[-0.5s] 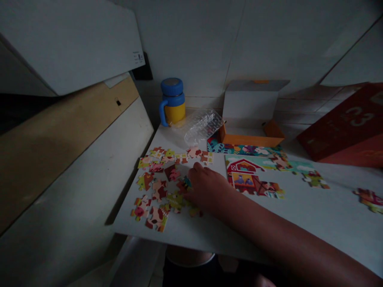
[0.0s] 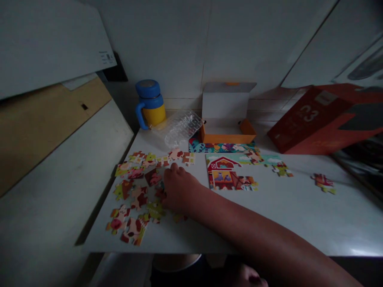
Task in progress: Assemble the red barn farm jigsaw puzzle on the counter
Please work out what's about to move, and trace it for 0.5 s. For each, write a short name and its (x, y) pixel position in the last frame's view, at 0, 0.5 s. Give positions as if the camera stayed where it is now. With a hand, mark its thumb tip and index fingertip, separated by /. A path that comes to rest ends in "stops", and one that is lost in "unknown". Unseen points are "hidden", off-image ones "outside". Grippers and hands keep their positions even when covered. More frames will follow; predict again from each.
teal farmer puzzle piece: (162, 189) (184, 184)
right hand: (163, 202)/(167, 179) (188, 189)/(180, 179)

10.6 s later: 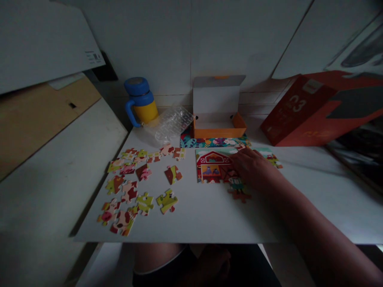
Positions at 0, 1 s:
left hand: (236, 251)/(233, 264) (225, 246)/(222, 245)

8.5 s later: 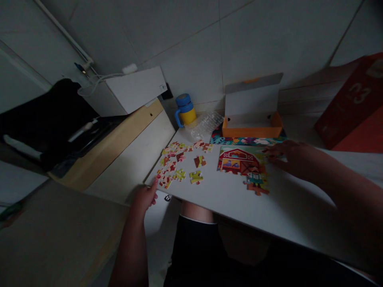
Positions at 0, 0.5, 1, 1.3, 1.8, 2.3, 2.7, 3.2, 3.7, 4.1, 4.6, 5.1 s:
puzzle piece with pink spot: (160, 175) (160, 174) (159, 172) (169, 164) (261, 184) (280, 175) stops
cow-patterned puzzle piece: (165, 181) (165, 181) (165, 181) (165, 181) (165, 181) (173, 179) (167, 179) (161, 180) (161, 181) (161, 180) (167, 177) (197, 177)
yellow-green and cream puzzle piece: (275, 155) (275, 156) (275, 156) (273, 148) (258, 169) hidden hidden hidden hidden hidden hidden hidden
left hand: (160, 179)/(155, 197) (163, 175)/(156, 181) (160, 174)/(155, 179) (171, 167)/(167, 171) (257, 183)/(248, 189) (184, 177)/(180, 178) (176, 180)/(171, 177) (168, 181)/(162, 181) (169, 182)/(164, 182) (170, 181)/(163, 177) (175, 180)/(172, 177) (204, 183)/(196, 168)
right hand: (270, 157)/(266, 153) (270, 157)/(265, 154) (269, 157)/(266, 152) (266, 150)/(262, 142) (259, 180)/(256, 183) (274, 174)/(271, 171) (274, 171)/(271, 168) (272, 170)/(275, 168) stops

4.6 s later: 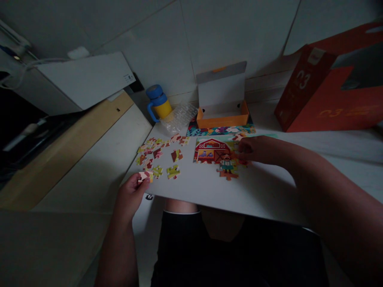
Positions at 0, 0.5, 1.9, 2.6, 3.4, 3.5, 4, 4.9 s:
cow-patterned puzzle piece: (145, 177) (174, 173) (256, 159) (281, 158) (280, 158) (280, 158) (279, 157) (279, 161)
left hand: (151, 179)/(149, 177) (178, 178)/(171, 164) (214, 177)/(210, 169) (214, 179)/(215, 180) (213, 180)/(215, 181) stops
right hand: (239, 156)/(243, 154) (238, 156)/(244, 154) (256, 158)/(264, 161) (280, 160)/(288, 156) (273, 158)/(292, 162) (272, 158)/(292, 163) (271, 156)/(294, 160) (243, 143)/(249, 134)

